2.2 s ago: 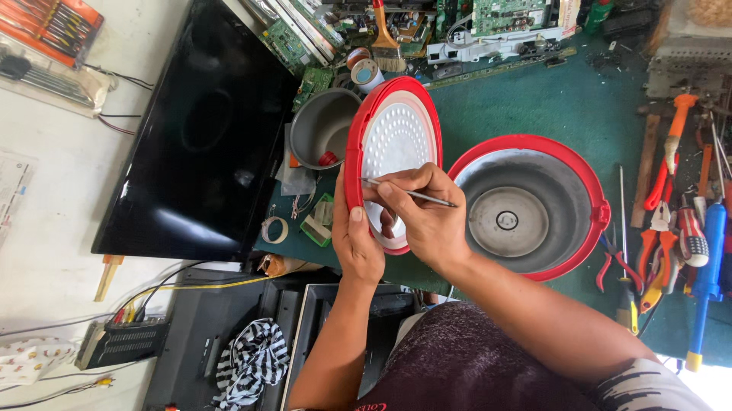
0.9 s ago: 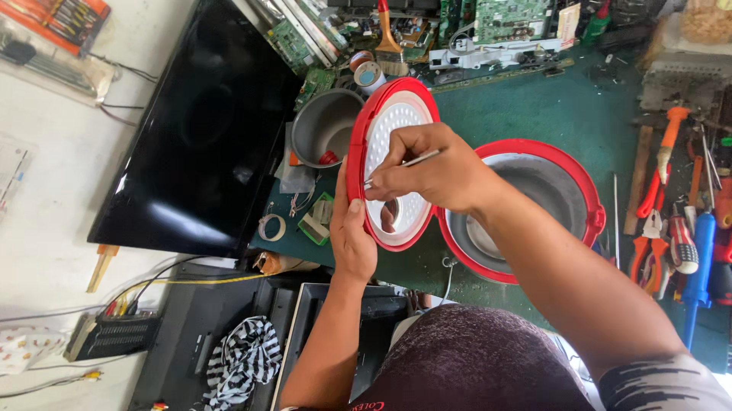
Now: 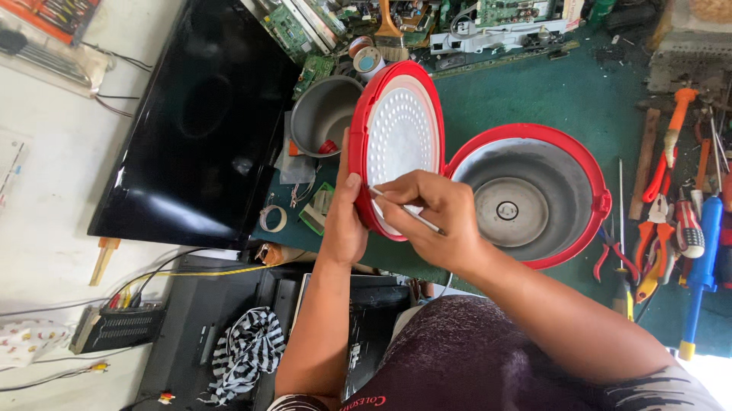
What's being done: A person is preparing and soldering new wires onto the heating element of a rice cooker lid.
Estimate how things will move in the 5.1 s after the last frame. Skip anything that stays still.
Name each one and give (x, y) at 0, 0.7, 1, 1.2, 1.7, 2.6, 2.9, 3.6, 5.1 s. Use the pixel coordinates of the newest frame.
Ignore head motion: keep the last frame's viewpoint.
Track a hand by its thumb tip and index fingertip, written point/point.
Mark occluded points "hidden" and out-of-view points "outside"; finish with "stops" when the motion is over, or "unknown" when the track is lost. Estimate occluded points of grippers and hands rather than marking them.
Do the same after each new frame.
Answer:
thin metal prying tool: (407, 211) (385, 217) (412, 215) (403, 237) (423, 218) hidden hidden (420, 228) hidden
left hand: (354, 173)/(347, 129) (357, 172)/(345, 124) (370, 169)/(355, 119) (365, 163)/(354, 118) (369, 164)/(357, 115) (370, 168)/(351, 120) (364, 167)/(347, 121) (378, 182)/(358, 129) (367, 172)/(348, 125)
right hand: (381, 205)/(388, 201) (366, 213)/(364, 222) (387, 210)/(396, 207) (372, 229)/(383, 230) (391, 208)/(404, 209) (369, 219)/(362, 225) (361, 221)/(358, 213) (390, 224)/(404, 226) (375, 229)/(367, 228)

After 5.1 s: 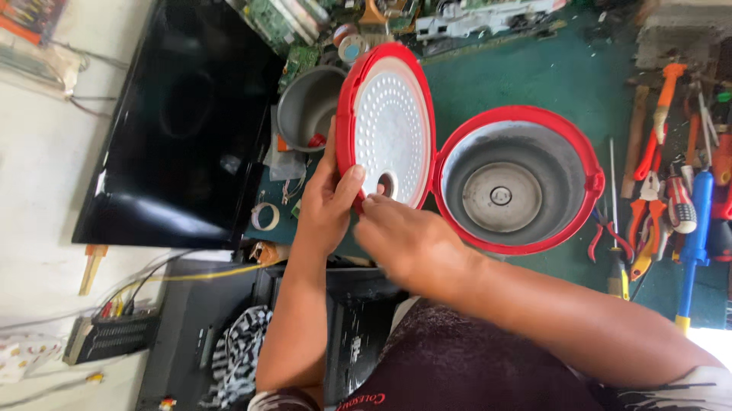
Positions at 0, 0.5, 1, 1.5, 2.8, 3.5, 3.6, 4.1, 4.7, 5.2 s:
thin metal prying tool: hidden (420, 207) (417, 216) hidden (436, 229) (397, 221) (400, 217) (401, 217) (415, 220) (414, 219)
left hand: (356, 166)/(334, 118) (366, 169)/(344, 118) (369, 173)/(346, 122) (377, 173)/(350, 120) (367, 226)/(333, 185) (329, 175)/(384, 178) (330, 179)/(383, 181) (329, 183)/(381, 183) (342, 184)/(385, 185) (347, 182)/(386, 181)
right hand: (368, 224)/(360, 223) (384, 203)/(401, 200) (380, 215)/(397, 210) (380, 222)/(365, 220) (459, 246)/(430, 233) (393, 224)/(389, 218) (392, 216)/(384, 213) (396, 213)/(387, 210) (403, 218)/(394, 212) (406, 217)/(399, 219)

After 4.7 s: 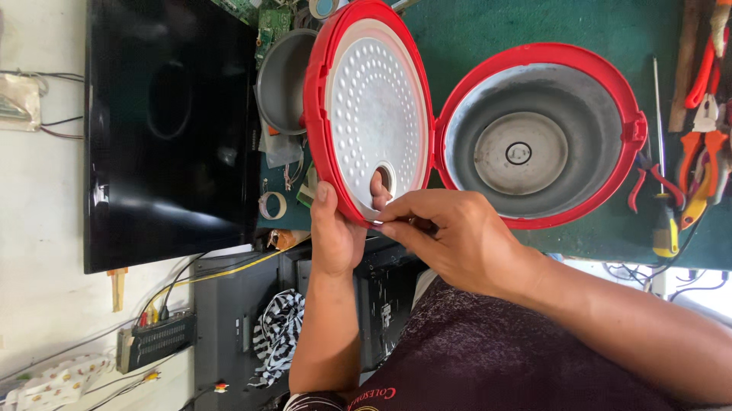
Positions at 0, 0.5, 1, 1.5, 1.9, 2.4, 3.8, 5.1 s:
thin metal prying tool: (404, 224) (402, 224) (402, 226) (389, 237) (385, 267) hidden hidden hidden
left hand: (320, 183)/(373, 173) (325, 183)/(371, 170) (332, 187)/(373, 172) (333, 192)/(363, 167) (333, 189)/(390, 193) (330, 202)/(384, 188) (323, 204)/(362, 175) (322, 200)/(359, 176)
right hand: (389, 224)/(378, 218) (392, 223)/(385, 226) (395, 227)/(390, 232) (379, 244)/(385, 245) (369, 237)/(390, 244) (378, 238)/(393, 237) (391, 247)/(388, 245) (404, 252)/(406, 246)

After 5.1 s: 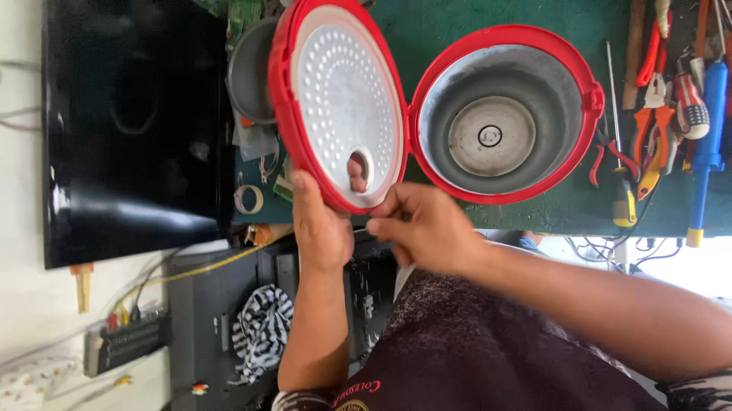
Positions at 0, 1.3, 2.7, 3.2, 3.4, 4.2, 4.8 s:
red rice cooker lid with dimpled metal plate: (341, 100) (335, 104) (338, 100) (343, 96) (350, 101) (329, 105) (327, 112)
thin metal prying tool: hidden (382, 213) (391, 213) (395, 228) (393, 228) (400, 209) (410, 209)
left hand: (296, 176)/(333, 154) (361, 213)/(318, 164) (368, 214)/(331, 168) (373, 209)/(328, 160) (381, 212)/(329, 162) (369, 211)/(331, 179) (365, 218)/(319, 182)
right hand: (380, 227)/(383, 222) (380, 222)/(381, 216) (391, 216)/(388, 219) (387, 220)/(390, 218) (391, 218)/(395, 216) (393, 213)/(389, 211) (401, 206)/(392, 208)

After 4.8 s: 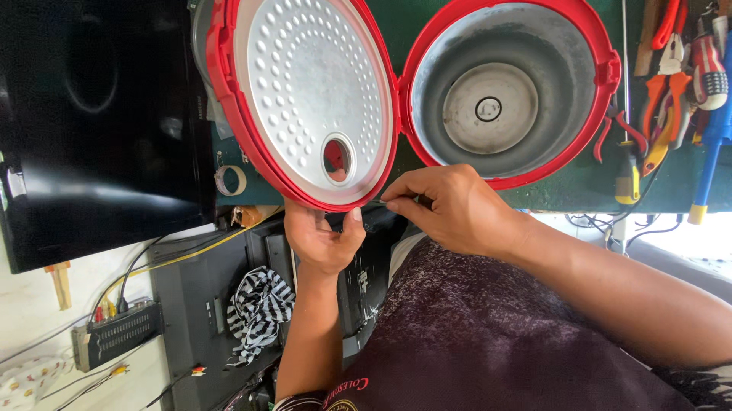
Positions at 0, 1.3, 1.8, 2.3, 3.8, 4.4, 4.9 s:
red rice cooker lid with dimpled metal plate: (307, 88) (306, 87) (304, 89) (305, 82) (309, 85) (335, 81) (332, 98)
thin metal prying tool: (406, 201) (406, 199) (393, 200) (384, 210) hidden hidden (367, 77)
left hand: (356, 208)/(302, 171) (360, 209)/(308, 173) (357, 207)/(309, 173) (359, 206)/(314, 172) (368, 201)/(322, 167) (389, 201)/(309, 157) (391, 205)/(313, 138)
right hand: (395, 198)/(385, 200) (394, 195)/(387, 196) (386, 198)/(382, 200) (383, 210)/(377, 207) (400, 183)/(402, 186) (428, 180)/(434, 184) (327, 113)/(341, 106)

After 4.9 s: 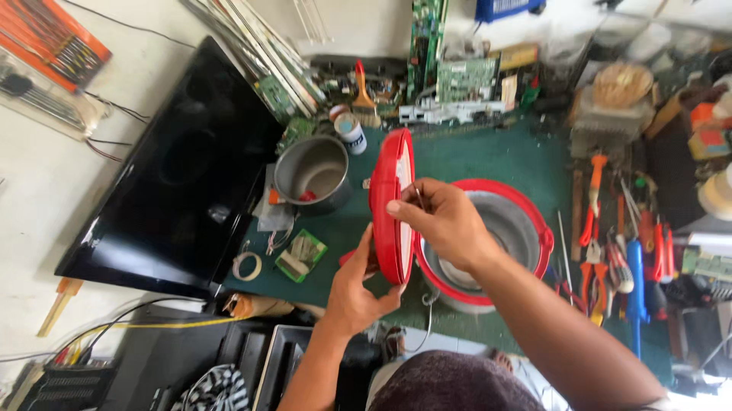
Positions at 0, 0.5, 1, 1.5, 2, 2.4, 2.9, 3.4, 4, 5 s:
red rice cooker lid with dimpled metal plate: (392, 205) (397, 207) (397, 204) (392, 196) (388, 181) (384, 165) (395, 155) (404, 157) (413, 162) (448, 164)
red-rimmed rice cooker body: (480, 243) (480, 243) (480, 243) (478, 244) (473, 251) (465, 253) (462, 256) (460, 257) (466, 251) (478, 255)
thin metal prying tool: (419, 198) (436, 193) (429, 190) (413, 187) (404, 172) (420, 142) (439, 108) (454, 123) (467, 135) (542, 172)
left hand: (404, 288)/(370, 227) (401, 286)/(379, 224) (399, 241)/(378, 202) (379, 239)/(370, 199) (355, 210)/(360, 178) (335, 182)/(356, 153) (344, 158)/(362, 141) (350, 166)/(364, 146) (427, 123)/(425, 117) (440, 144)/(446, 129)
right hand: (394, 208)/(399, 209) (411, 203)/(423, 207) (404, 205)/(413, 206) (381, 198)/(391, 201) (374, 188)/(383, 185) (407, 118)/(404, 93) (421, 108)/(420, 99) (439, 111)/(440, 109) (449, 124)/(452, 118) (530, 170)/(529, 164)

